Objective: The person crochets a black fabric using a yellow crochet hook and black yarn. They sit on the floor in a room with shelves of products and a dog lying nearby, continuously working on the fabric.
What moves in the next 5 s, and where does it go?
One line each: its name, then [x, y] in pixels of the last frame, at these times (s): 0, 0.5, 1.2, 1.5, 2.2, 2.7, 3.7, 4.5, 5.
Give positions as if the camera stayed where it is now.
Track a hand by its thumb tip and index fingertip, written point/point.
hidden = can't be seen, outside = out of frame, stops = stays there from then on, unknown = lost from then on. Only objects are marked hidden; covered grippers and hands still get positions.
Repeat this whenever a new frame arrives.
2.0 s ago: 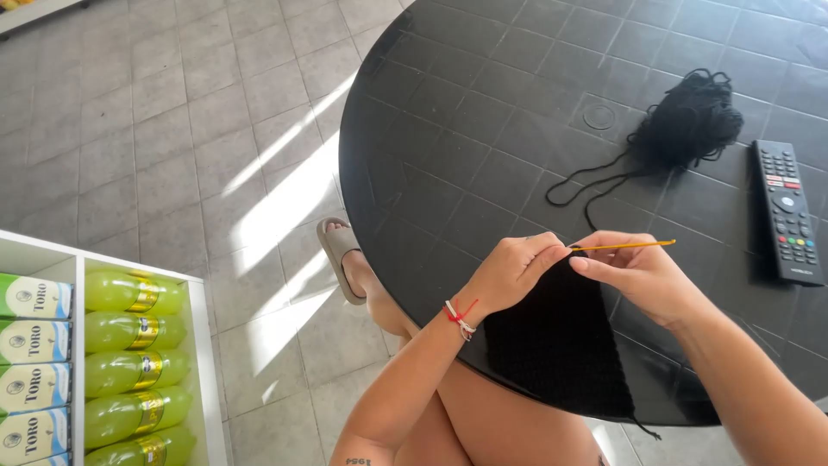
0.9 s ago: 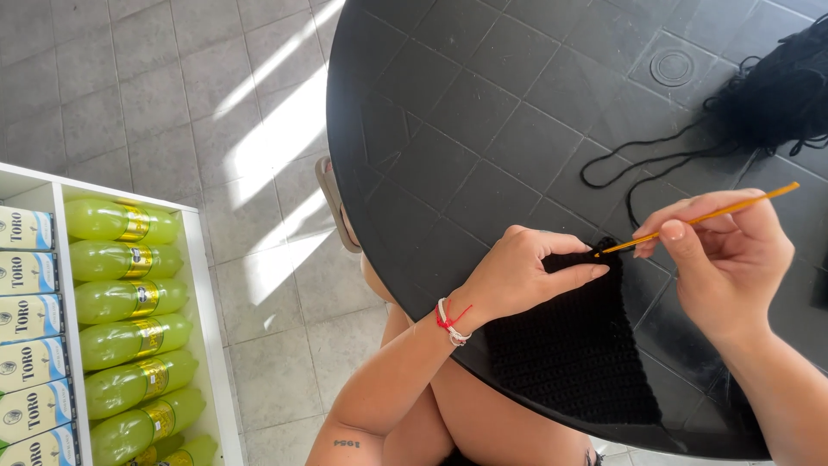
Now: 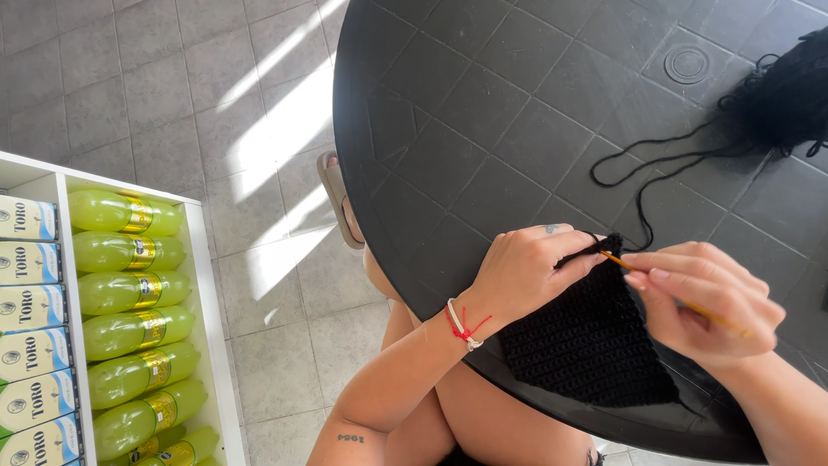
yellow crochet hook: [673, 295] [656, 263] [702, 246] [626, 276] [689, 254] [663, 255] [653, 278] [695, 277] [683, 285]
black crocheted fabric: [585, 330] [603, 326] [600, 324] [600, 325] [555, 386] [552, 370] [593, 335] [596, 327] [589, 339]
left hand: [597, 258]/[598, 243] [611, 267]/[619, 238] [607, 261]/[610, 246] [603, 253]/[615, 225] [601, 348]/[588, 352] [606, 312]/[556, 310] [607, 280]/[619, 257] [599, 261]/[606, 243] [600, 296]/[622, 271]
right hand: [635, 265]/[651, 279] [630, 258]/[650, 272] [680, 244]/[709, 247] [616, 274]/[635, 294] [684, 259]/[685, 251] [657, 254]/[668, 256] [633, 277]/[652, 288] [673, 268]/[699, 269] [661, 287]/[693, 289]

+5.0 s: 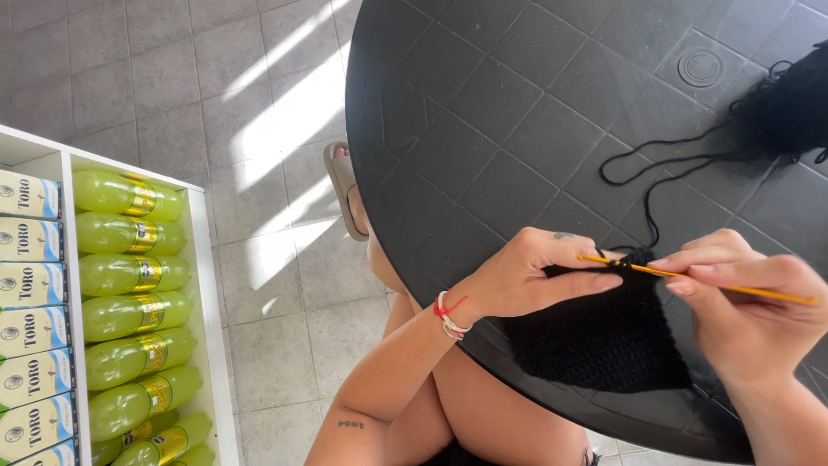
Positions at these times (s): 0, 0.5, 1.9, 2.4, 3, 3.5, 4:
yellow crochet hook: [692, 278] [688, 256] [660, 278] [718, 257] [632, 281] [698, 259] [664, 257]
black crocheted fabric: [596, 328] [553, 377] [594, 330] [585, 328] [598, 323] [569, 360] [555, 363]
left hand: [609, 286]/[632, 262] [593, 342]/[588, 350] [611, 276]/[628, 260] [602, 274]/[612, 271] [604, 268]/[620, 243] [597, 337]/[578, 339] [604, 317]/[560, 314]
right hand: [669, 280]/[702, 283] [687, 259]/[687, 257] [641, 278]/[661, 280] [710, 257]/[739, 253] [625, 284]/[640, 293] [687, 267]/[693, 261] [661, 256]/[666, 258]

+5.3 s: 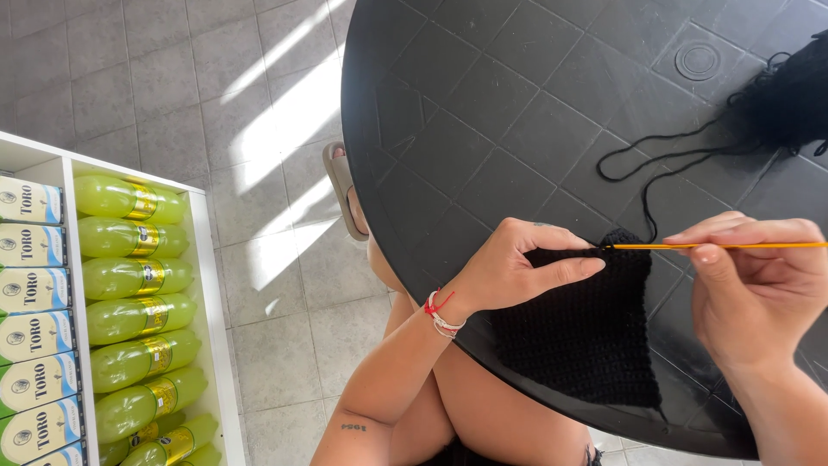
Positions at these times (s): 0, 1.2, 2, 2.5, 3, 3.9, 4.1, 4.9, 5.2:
yellow crochet hook: [714, 246] [696, 259] [676, 259] [701, 308] [659, 269] [636, 301] [659, 286] [667, 267] [628, 269]
black crocheted fabric: [577, 328] [561, 350] [550, 356] [559, 344] [592, 319] [590, 318] [593, 321] [545, 376] [559, 358]
left hand: [596, 268]/[601, 264] [587, 320]/[601, 314] [591, 308]/[590, 312] [599, 284]/[599, 283] [604, 270]/[618, 249] [600, 257]/[605, 236] [600, 275]/[621, 258] [576, 352]/[554, 356] [600, 309]/[577, 314]
right hand: [698, 246]/[726, 246] [682, 266]/[701, 258] [666, 263]/[677, 260] [670, 291]/[693, 300] [643, 270]/[662, 281] [623, 286]/[633, 298] [639, 277]/[657, 288] [669, 269]/[673, 264] [633, 269]/[633, 274]

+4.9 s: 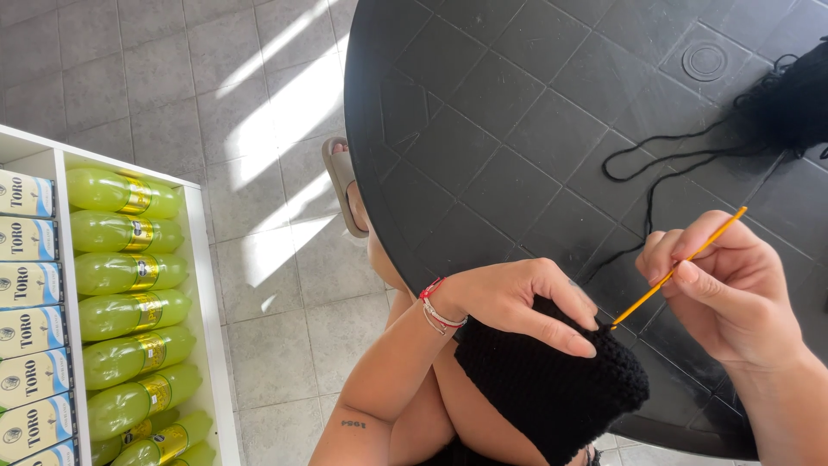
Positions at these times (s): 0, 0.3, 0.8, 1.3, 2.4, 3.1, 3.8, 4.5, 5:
yellow crochet hook: [678, 268] [637, 270] [728, 251] [710, 300] [704, 260] [708, 271] [690, 254] [648, 318] [717, 252]
black crocheted fabric: [555, 377] [567, 359] [575, 339] [574, 339] [595, 318] [586, 345] [570, 354] [575, 336] [586, 320]
left hand: [587, 353]/[563, 356] [611, 310]/[585, 314] [609, 279]/[606, 270] [611, 272]/[600, 262] [609, 264]/[615, 247] [610, 306]/[565, 304] [612, 308]/[585, 311] [607, 274]/[597, 269] [600, 265]/[601, 263]
right hand: [680, 269]/[684, 265] [642, 269]/[642, 274] [714, 251]/[726, 250] [678, 287]/[695, 288] [686, 263]/[717, 261] [695, 277]/[720, 266] [681, 258]/[694, 253] [634, 302]/[645, 307] [700, 257]/[732, 253]

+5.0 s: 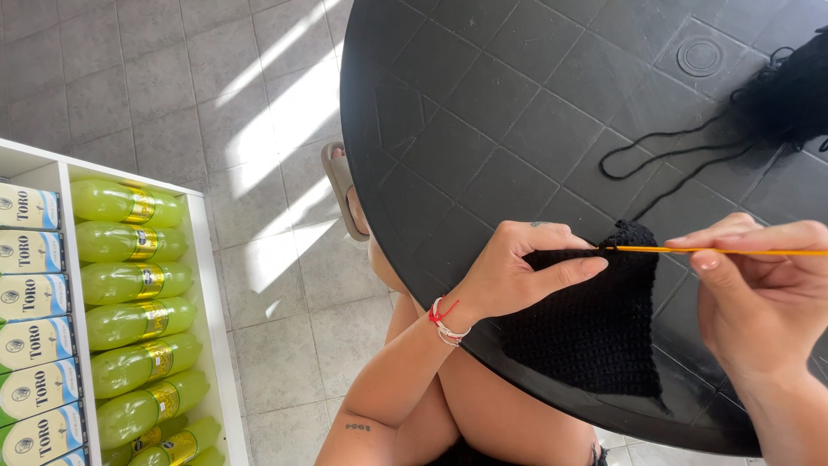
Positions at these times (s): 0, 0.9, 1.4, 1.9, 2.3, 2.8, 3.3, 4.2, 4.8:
yellow crochet hook: [714, 251] [679, 272] [693, 261] [713, 261] [696, 320] [677, 265] [705, 251] [697, 255] [668, 251]
black crocheted fabric: [583, 322] [596, 318] [568, 374] [565, 352] [565, 344] [598, 313] [594, 324] [576, 350] [559, 362]
left hand: [597, 267]/[598, 265] [605, 278]/[621, 244] [589, 343]/[597, 343] [608, 299]/[616, 295] [603, 284]/[607, 274] [603, 267]/[614, 250] [606, 272]/[610, 259] [600, 321]/[609, 317] [604, 316]/[580, 319]
right hand: [697, 256]/[730, 252] [669, 277]/[699, 283] [690, 272]/[697, 258] [700, 261]/[724, 256] [667, 298]/[688, 302] [660, 267]/[691, 275] [689, 256]/[714, 251] [683, 267]/[702, 254] [667, 254]/[672, 242]

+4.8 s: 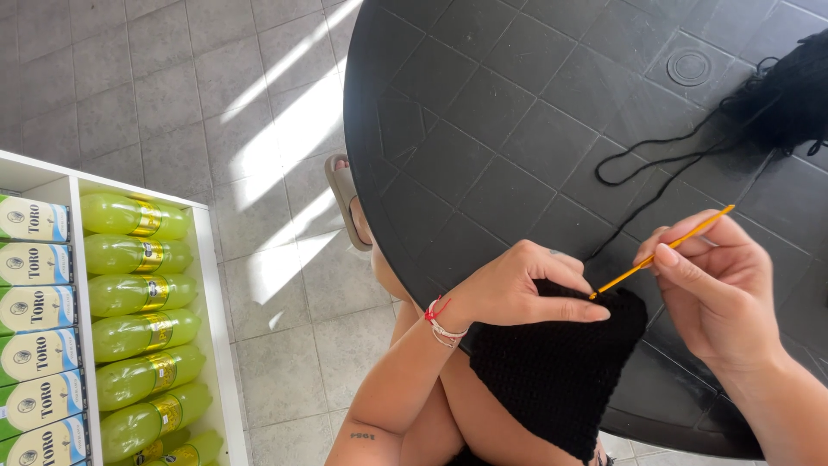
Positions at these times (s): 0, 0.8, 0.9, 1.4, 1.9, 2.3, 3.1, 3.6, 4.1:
yellow crochet hook: [661, 252] [615, 284] [631, 278] [717, 243] [647, 301] [691, 269] [678, 250] [684, 315] [687, 263]
black crocheted fabric: [558, 361] [574, 343] [583, 332] [581, 322] [593, 316] [580, 340] [566, 355] [566, 342] [581, 323]
left hand: [600, 315]/[577, 319] [600, 281]/[594, 275] [602, 280]/[607, 260] [590, 270]/[593, 265] [600, 262]/[601, 245] [599, 302]/[611, 287] [600, 307]/[595, 311] [600, 279]/[602, 271] [593, 272]/[592, 268]
right hand: [660, 255]/[664, 244] [614, 283]/[623, 300] [633, 273]/[658, 311] [701, 249]/[731, 240] [636, 290]/[651, 302] [675, 278]/[700, 267] [675, 257]/[688, 249] [657, 299]/[677, 306] [667, 264]/[699, 266]

